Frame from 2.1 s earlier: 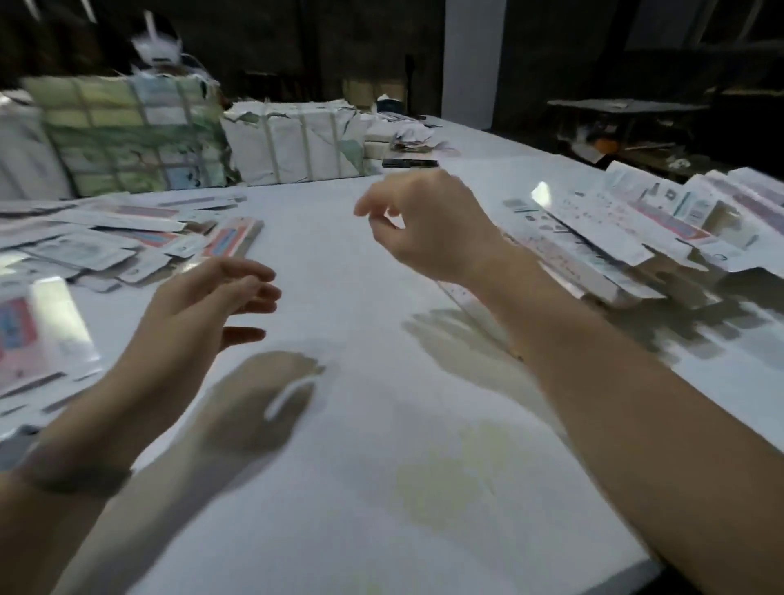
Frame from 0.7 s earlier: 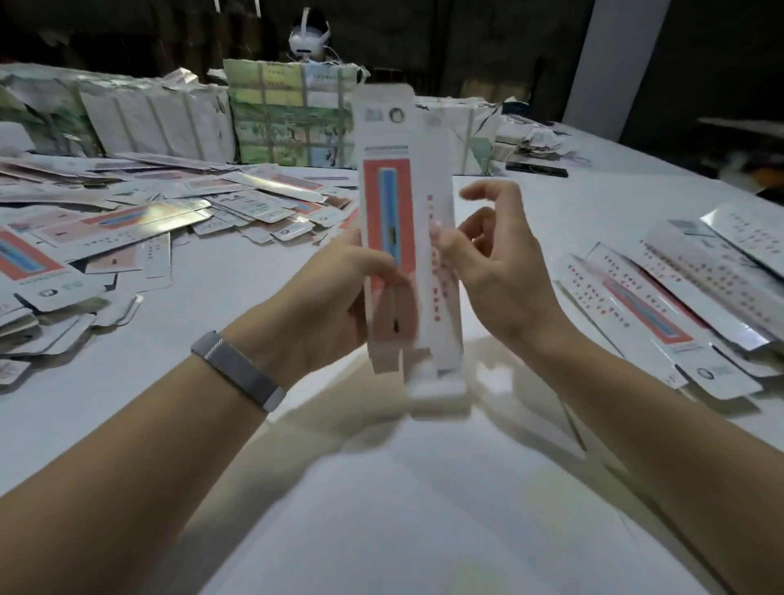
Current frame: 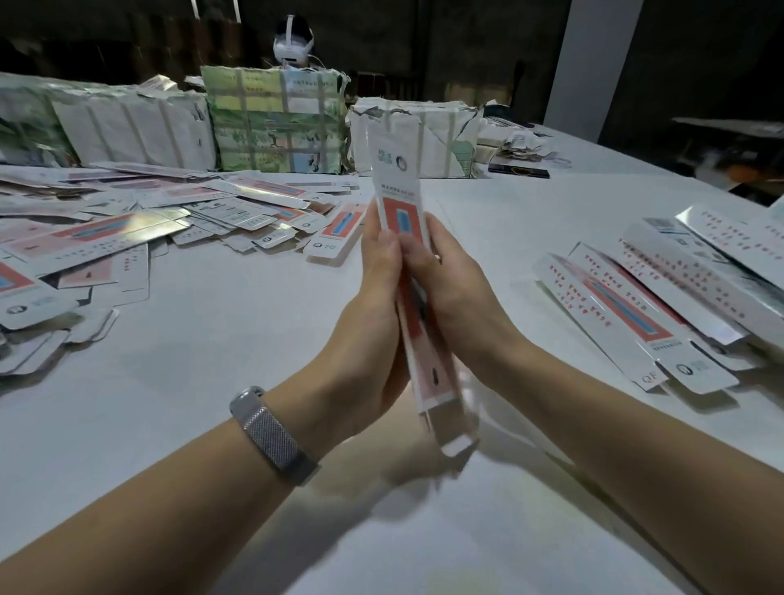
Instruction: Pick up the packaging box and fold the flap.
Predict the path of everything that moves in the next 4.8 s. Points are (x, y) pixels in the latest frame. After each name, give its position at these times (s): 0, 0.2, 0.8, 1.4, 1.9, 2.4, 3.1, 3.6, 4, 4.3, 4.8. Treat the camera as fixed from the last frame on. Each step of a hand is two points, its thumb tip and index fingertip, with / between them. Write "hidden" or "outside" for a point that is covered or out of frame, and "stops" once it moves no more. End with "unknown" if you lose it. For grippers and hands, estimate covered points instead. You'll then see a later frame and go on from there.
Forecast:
white and pink toothbrush box: (419, 288) (398, 283) (418, 304) (406, 326) (404, 350) (409, 370) (420, 383) (408, 384) (407, 368) (428, 347) (602, 271)
left hand: (428, 230)/(423, 211) (424, 220)/(396, 179) (453, 246)/(359, 170) (395, 214)/(364, 165) (383, 230)/(385, 211) (411, 243)/(402, 227) (430, 263)/(424, 210) (424, 258)/(429, 220) (406, 240)/(407, 223) (387, 224)/(378, 217) (415, 240)/(419, 200)
right hand: (393, 231)/(381, 221) (410, 220)/(373, 267) (449, 217)/(437, 169) (411, 243)/(411, 203) (412, 258)/(410, 197) (425, 247)/(428, 212) (436, 239)/(419, 235) (447, 225)/(426, 231) (426, 234)/(404, 224) (399, 250)/(408, 191) (550, 240)/(552, 204)

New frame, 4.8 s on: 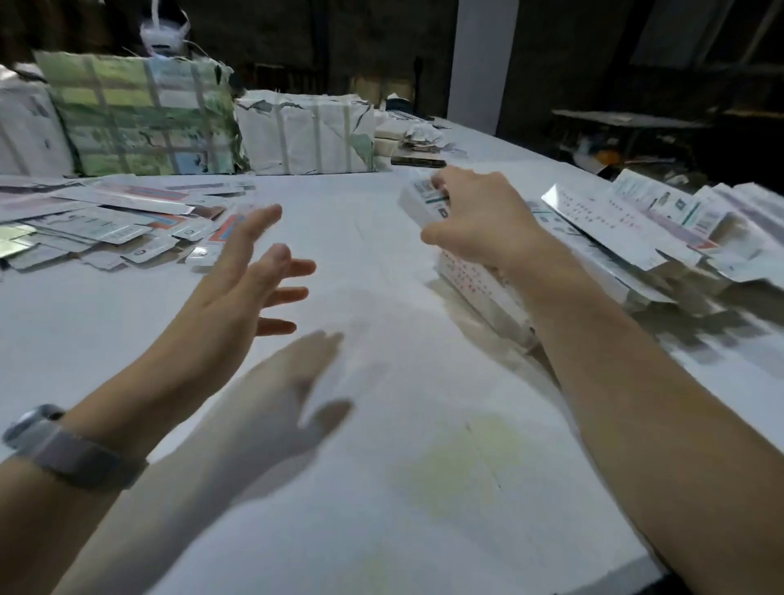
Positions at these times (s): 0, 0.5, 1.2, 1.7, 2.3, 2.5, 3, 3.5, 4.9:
white and pink toothbrush box: (472, 252) (545, 260) (499, 269) stops
white and pink toothbrush box: (218, 239) (218, 239) (230, 236) (321, 257) (290, 323) (285, 330) (302, 338) (276, 327) (284, 404)
left hand: (282, 238)/(286, 196) (286, 279)/(300, 279) (250, 268)/(237, 267) (245, 282)/(255, 249) (298, 283)/(303, 256) (287, 272)/(283, 230) (300, 274)/(249, 205) (306, 282)/(225, 175) (296, 286)/(283, 221)
right hand: (433, 227)/(433, 192) (445, 232)/(449, 217) (308, 290)/(300, 293) (319, 265)/(304, 242) (294, 259)/(338, 163) (285, 247)/(320, 169) (294, 212)/(264, 225) (277, 222)/(276, 189) (307, 233)/(297, 238)

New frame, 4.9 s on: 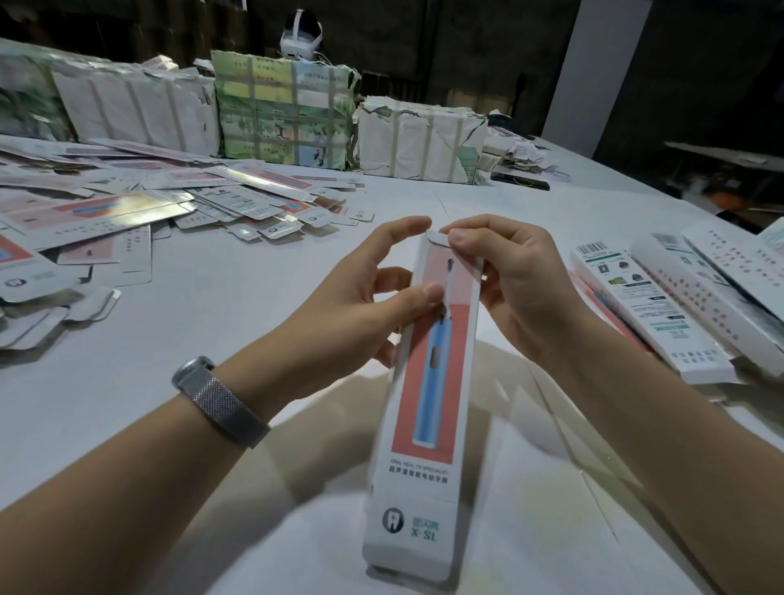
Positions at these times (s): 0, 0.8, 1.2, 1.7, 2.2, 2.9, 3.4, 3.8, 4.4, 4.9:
white and pink toothbrush box: (429, 393) (428, 387) (449, 382) (508, 284) (693, 293) hidden hidden (697, 280) stops
white and pink toothbrush box: (22, 264) (22, 264) (22, 264) (22, 264) (22, 264) (22, 264) (23, 226) (316, 180) (403, 268) (411, 281)
left hand: (443, 285)/(438, 222) (426, 275)/(419, 237) (429, 271)/(419, 235) (424, 253)/(410, 173) (399, 269)/(418, 252) (264, 238)/(267, 216) (92, 267)/(89, 224) (267, 240)/(249, 145) (384, 199)/(432, 195) (429, 240)/(373, 145)
right hand: (448, 236)/(442, 239) (447, 226)/(422, 232) (444, 228)/(419, 229) (414, 270)/(440, 186) (632, 263)/(638, 255) (444, 264)/(432, 246) (279, 266)/(264, 255) (313, 212)/(323, 163) (384, 188)/(454, 142) (405, 195)/(402, 162)

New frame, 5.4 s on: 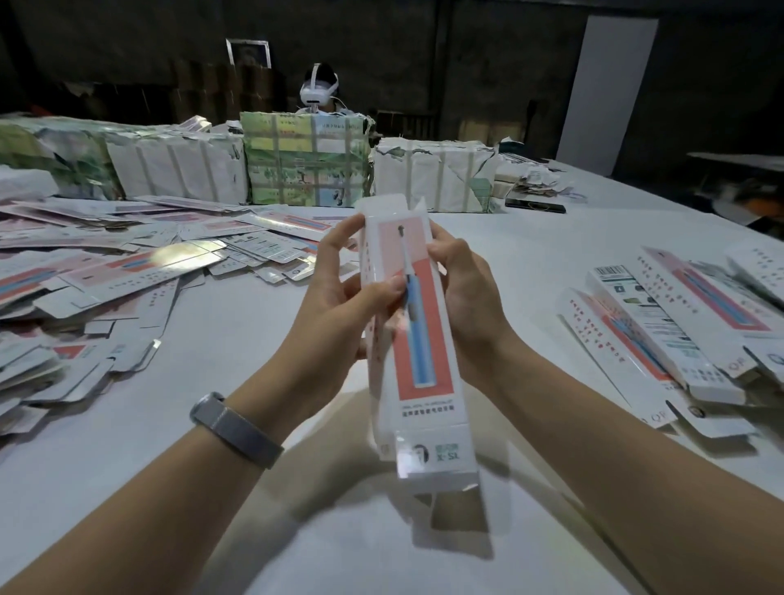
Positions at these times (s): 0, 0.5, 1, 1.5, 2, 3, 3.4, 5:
white and pink toothbrush box: (416, 343) (408, 357) (420, 375) (382, 392) (373, 393) (372, 405) (388, 413) (402, 360)
left hand: (412, 278)/(375, 215) (381, 296)/(380, 222) (396, 304)/(373, 219) (385, 306)/(393, 228) (381, 311)/(402, 228) (426, 325)/(412, 247) (414, 311)/(396, 258) (366, 248)/(346, 234)
right hand: (432, 240)/(390, 229) (415, 253)/(389, 230) (422, 261)/(421, 223) (419, 269)/(403, 260) (426, 259)/(412, 270) (438, 267)/(418, 277) (420, 266)/(400, 264) (373, 274)/(385, 212)

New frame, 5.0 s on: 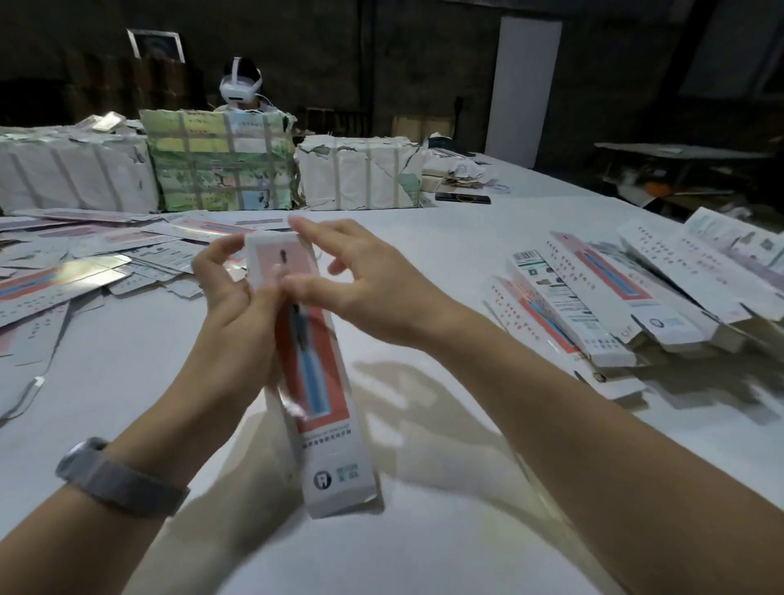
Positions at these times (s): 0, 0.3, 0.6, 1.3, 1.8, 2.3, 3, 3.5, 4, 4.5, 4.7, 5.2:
white and pink toothbrush box: (309, 368) (371, 335) (523, 259) (642, 251) stops
white and pink toothbrush box: (49, 285) hidden hidden hidden (8, 299) (61, 300) (184, 263) (262, 340) (284, 347) (305, 381) (262, 381) (263, 397)
right hand: (284, 279)/(295, 213) (308, 291)/(347, 198) (486, 218)/(496, 170) (524, 195)/(512, 182) (191, 297)/(177, 299) (172, 315)/(158, 329) (240, 240)/(239, 216) (243, 234)/(278, 168) (268, 202)/(222, 247) (239, 225)/(268, 189) (247, 238)/(257, 213) (258, 297)/(248, 241)

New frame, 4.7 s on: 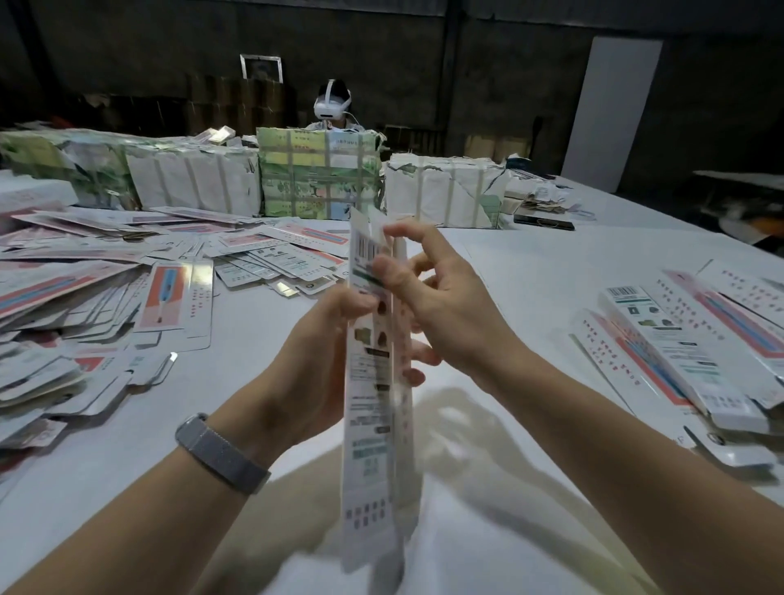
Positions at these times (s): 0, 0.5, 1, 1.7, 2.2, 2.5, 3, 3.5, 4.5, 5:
white and pink toothbrush box: (376, 386) (367, 401) (374, 407) (382, 395) (387, 403) (392, 409) (398, 416) (397, 420) (403, 399) (454, 362)
left hand: (385, 309)/(433, 296) (345, 254)/(407, 283) (372, 271)/(430, 314) (378, 273)/(376, 245) (394, 286)/(398, 269) (391, 281)/(383, 231) (405, 292)/(394, 235) (406, 291)/(402, 246) (382, 266)/(383, 255) (370, 249)/(389, 224)
right hand: (371, 254)/(378, 231) (368, 307)/(362, 255) (387, 259)/(403, 285) (381, 272)/(385, 234) (401, 291)/(402, 277) (402, 290)/(400, 235) (411, 278)/(399, 269) (418, 263)/(401, 265) (398, 261)/(387, 252) (390, 291)/(396, 222)

